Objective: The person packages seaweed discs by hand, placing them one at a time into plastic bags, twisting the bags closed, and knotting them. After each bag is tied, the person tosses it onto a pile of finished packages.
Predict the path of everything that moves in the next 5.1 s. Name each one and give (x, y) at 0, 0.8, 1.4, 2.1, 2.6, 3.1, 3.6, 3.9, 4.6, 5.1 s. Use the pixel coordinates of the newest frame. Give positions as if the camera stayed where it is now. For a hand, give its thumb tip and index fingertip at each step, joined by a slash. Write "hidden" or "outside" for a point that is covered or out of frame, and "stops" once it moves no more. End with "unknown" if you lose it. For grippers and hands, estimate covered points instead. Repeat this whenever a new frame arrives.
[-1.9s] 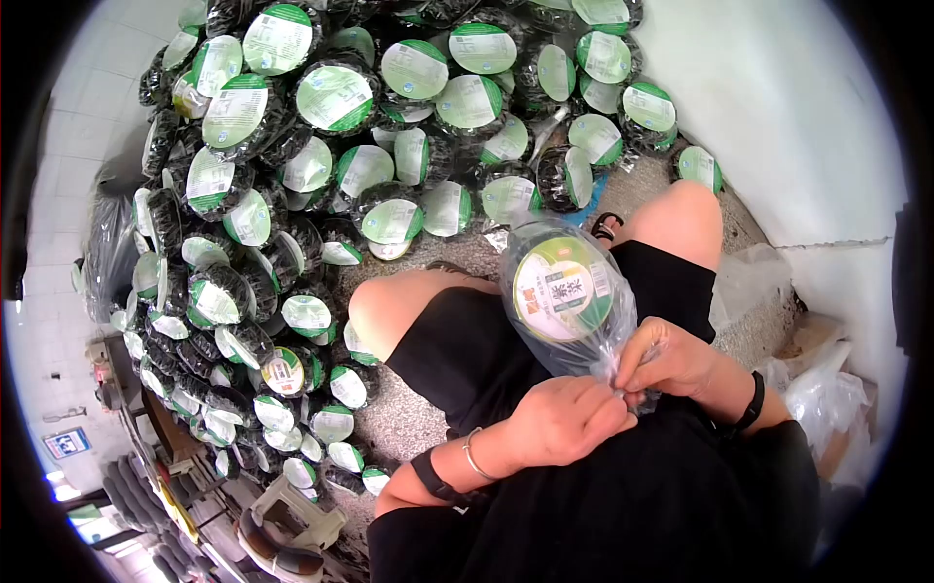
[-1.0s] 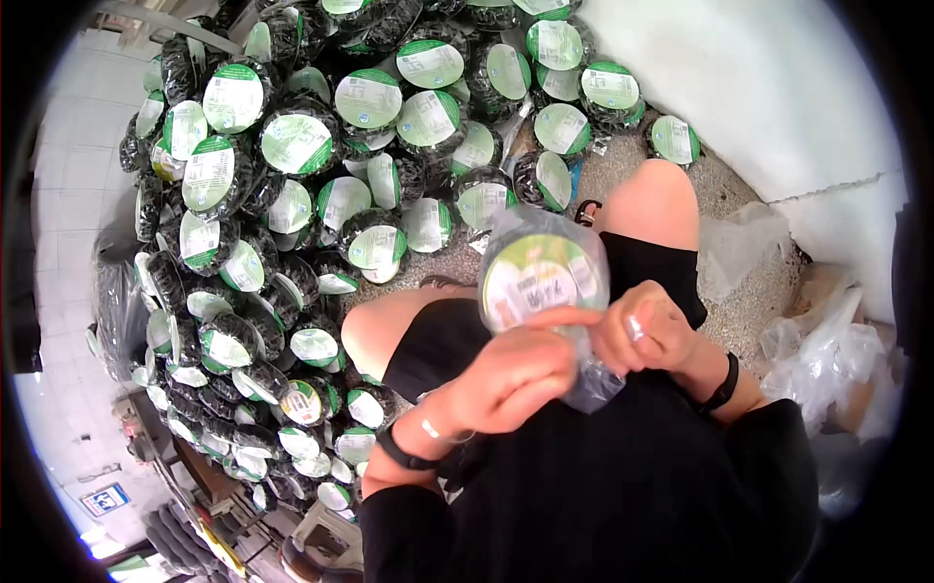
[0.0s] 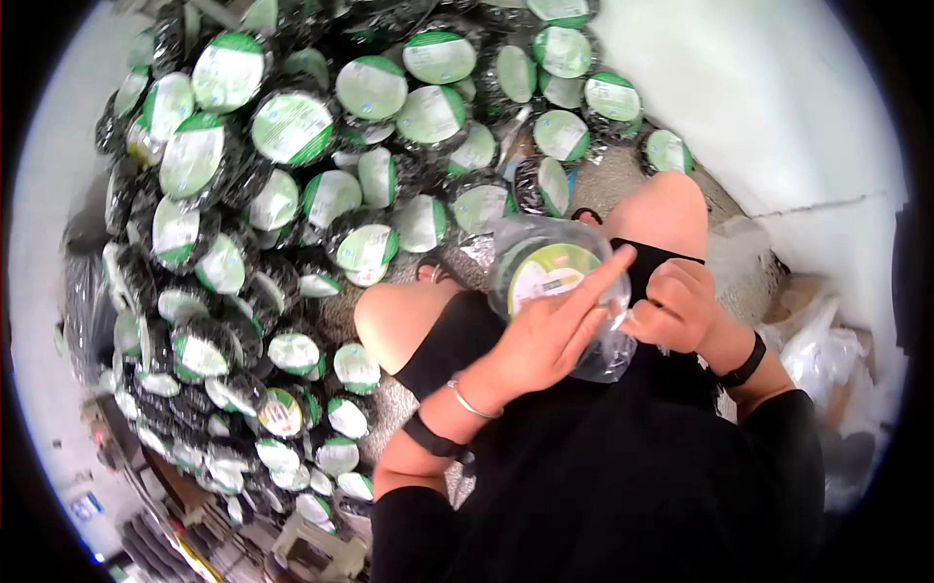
clear plastic bag of seaweed discs: (560, 289) (648, 330) (662, 321) (653, 315) (800, 468) hidden hidden hidden hidden hidden
clear plastic bag: hidden hidden hidden hidden hidden (640, 454) (656, 446) (655, 461) (662, 451) (656, 426)
left hand: (603, 313)/(620, 267) (634, 318)/(658, 308) (627, 325)/(646, 317) (646, 364)/(645, 366) (769, 330)/(799, 292) (730, 277)/(735, 254) (522, 254)/(506, 254) (754, 291)/(736, 285) (568, 315)/(559, 304) (522, 317)/(513, 312)
right hand: (630, 314)/(645, 309) (663, 365)/(681, 370) (673, 359)/(683, 362) (653, 341)/(656, 314) unknown

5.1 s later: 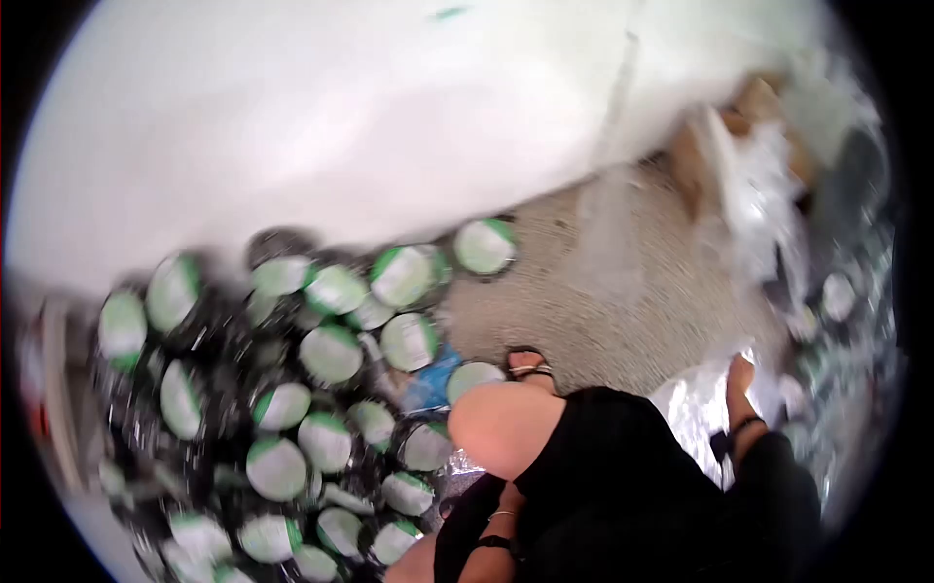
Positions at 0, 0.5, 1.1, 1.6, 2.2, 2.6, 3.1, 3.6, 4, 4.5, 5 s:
clear plastic bag: (708, 401) outside hidden outside (504, 523) (499, 552) (600, 492) (472, 559) (431, 546) (440, 569) (465, 537)
wrapped seaweed disc with green label: (325, 442) (325, 442) (325, 442) (325, 442) (325, 442) (325, 442) (325, 442) (325, 442) (323, 446) (493, 535) (465, 484)
right hand: (732, 355)/(731, 362) outside unknown

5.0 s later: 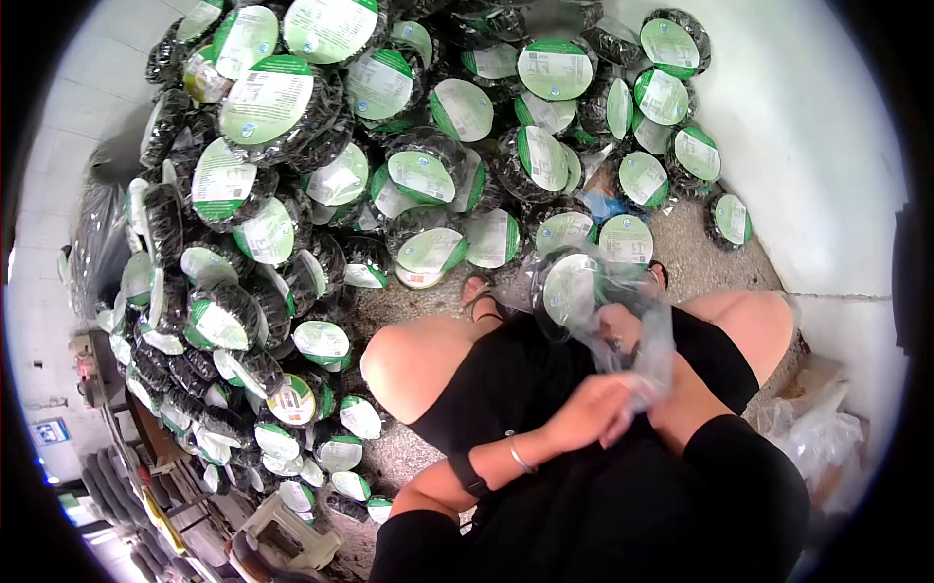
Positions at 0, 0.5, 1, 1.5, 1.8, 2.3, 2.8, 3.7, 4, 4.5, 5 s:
clear plastic bag: (606, 321) (540, 276) (549, 298) (556, 289) (543, 283) (554, 299) (565, 265) (588, 302) (617, 300) (561, 243) (526, 264)
wrapped seaweed disc with green label: (569, 291) (515, 226) (534, 249) hidden hidden hidden hidden hidden hidden hidden hidden
wrapped seaweed disc with green label: (536, 160) (536, 160) (572, 353) (552, 262) (541, 248) hidden hidden hidden hidden hidden hidden
wrapped seaweed disc with green label: (562, 230) (562, 230) (562, 230) (562, 230) (553, 237) (579, 383) (585, 264) hidden hidden hidden hidden
wrapped seaweed disc with green label: (625, 242) (625, 242) (625, 242) (625, 242) (625, 242) (625, 242) (625, 242) (590, 351) (586, 313) (566, 223) (582, 269)
wrapped seaweed disc with green label: (553, 67) (553, 67) (553, 67) (553, 67) (553, 67) (553, 67) (553, 67) (553, 67) (553, 67) (555, 64) (640, 246)
left hand: (631, 385)/(652, 392) (493, 294)/(523, 295) (497, 329)/(517, 324) (510, 324)/(543, 325) (489, 307)/(519, 305) (501, 331)/(530, 321) (471, 302)/(511, 300) (556, 362)/(585, 370) (625, 363)/(647, 403) (445, 273)/(486, 268) (422, 261)/(467, 230)
right hand: (594, 334)/(593, 315) (548, 163)/(537, 189) (586, 310)/(557, 297) (571, 338)/(556, 313) (554, 225)/(545, 187) (582, 326)/(566, 323) (623, 235)/(613, 225) (613, 318)/(598, 313) (622, 298)/(643, 262) (574, 46)/(599, 23) (680, 256)/(696, 209)

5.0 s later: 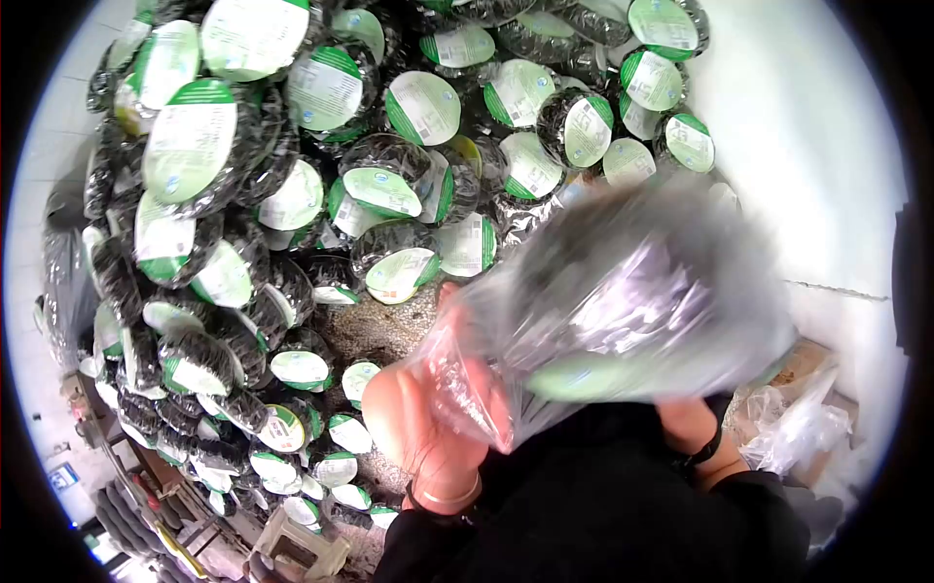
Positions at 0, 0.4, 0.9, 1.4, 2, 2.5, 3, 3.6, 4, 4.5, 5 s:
clear plastic bag: (511, 350) (573, 397) (609, 379) (595, 442) (617, 412) (616, 520) (611, 450) (617, 422) (645, 423) (642, 411) (619, 396)
wrapped seaweed disc with green label: (577, 339) (602, 457) hidden hidden hidden hidden hidden hidden hidden hidden hidden
wrapped seaweed disc with green label: (642, 299) (583, 493) (669, 400) (632, 465) (645, 430) (651, 529) (636, 468) (641, 458) (676, 460) (679, 441) (643, 426)
left hand: (386, 358)/(437, 309) (540, 510)/(558, 480) (652, 531)/(644, 541) (533, 569)/(555, 575) (529, 567)/(515, 578) unknown
right hand: (691, 331)/(712, 260) (622, 522)/(610, 500) (670, 431)/(717, 411) (713, 483)/(763, 462) (781, 417)/(783, 417) (775, 571)/(789, 544) outside (681, 552)/(668, 550) (735, 508)/(750, 508) (736, 510)/(723, 535) (654, 533)/(648, 526)

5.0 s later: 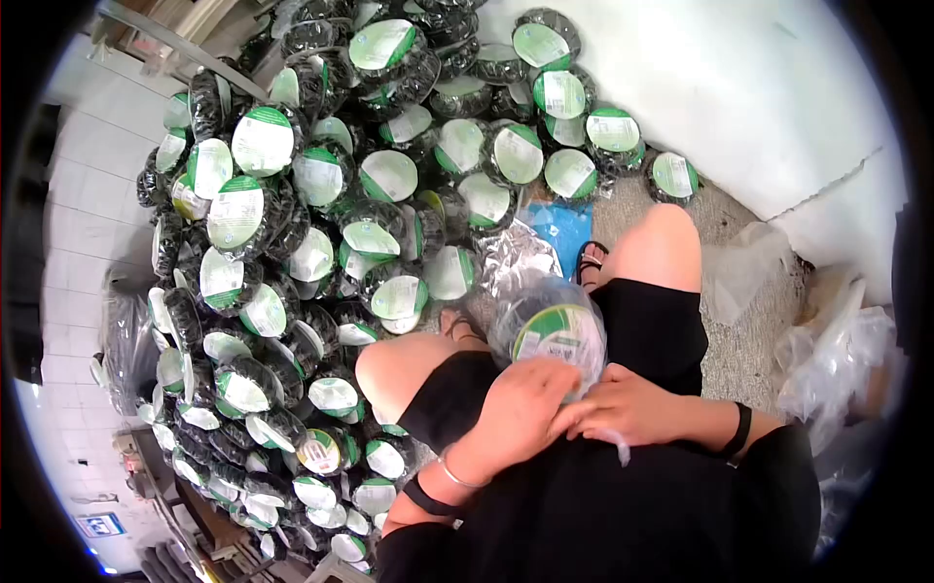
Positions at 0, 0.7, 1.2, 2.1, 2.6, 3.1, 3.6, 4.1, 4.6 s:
clear plastic bag: (552, 335) (553, 315) (598, 318) outside hidden hidden hidden hidden hidden
clear plastic bag: hidden hidden hidden (701, 509) (685, 470) (716, 457) (778, 403) (713, 354) (606, 340)
wrapped seaweed disc with green label: (559, 343) (546, 299) hidden hidden hidden hidden hidden hidden hidden
left hand: (583, 400)/(569, 391) (566, 342)/(564, 334) (483, 285)/(492, 275) (751, 293)/(748, 258) (515, 249)/(497, 249) (677, 236)/(663, 231) (769, 421)/(765, 424) (647, 363)/(642, 357) (499, 248)/(500, 263)
right hand: (588, 441)/(579, 433) (597, 339)/(611, 334) (557, 341)/(578, 284) (687, 582)/outside (650, 430)/(663, 461) (707, 405)/(702, 417) (802, 411)/(792, 407) (786, 360)/(781, 370) (665, 363)/(666, 358)

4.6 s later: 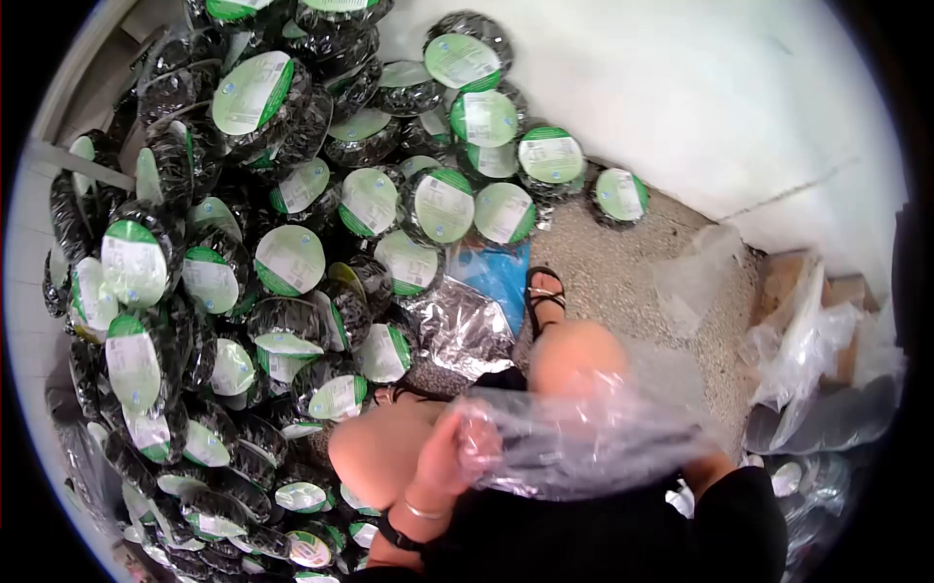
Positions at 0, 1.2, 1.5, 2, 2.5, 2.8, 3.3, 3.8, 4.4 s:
clear plastic bag: (584, 434) (544, 297) (665, 237) (434, 383) (542, 347) (516, 330) (611, 442) (548, 394) (558, 386)
wrapped seaweed disc with green label: (467, 54) hidden hidden hidden (465, 50) (460, 67) (562, 354) (526, 343) (501, 368)
left hand: (456, 405)/(464, 431) (500, 404)/(531, 404) (689, 402)/(663, 355) (730, 458)/(716, 451) (529, 461)/(515, 419) (553, 421)/(544, 411) (679, 426)/(664, 413) (621, 385)/(611, 345) (619, 395)/(614, 339)
right hand: (635, 401)/(635, 397) (589, 350)/(562, 355) (728, 379)/(700, 396) (530, 378)/(491, 391) (475, 33)/(482, 2) (470, 58)/(472, 18) (566, 379)/(552, 386) (532, 355)/(513, 350) (523, 361)/(499, 365)

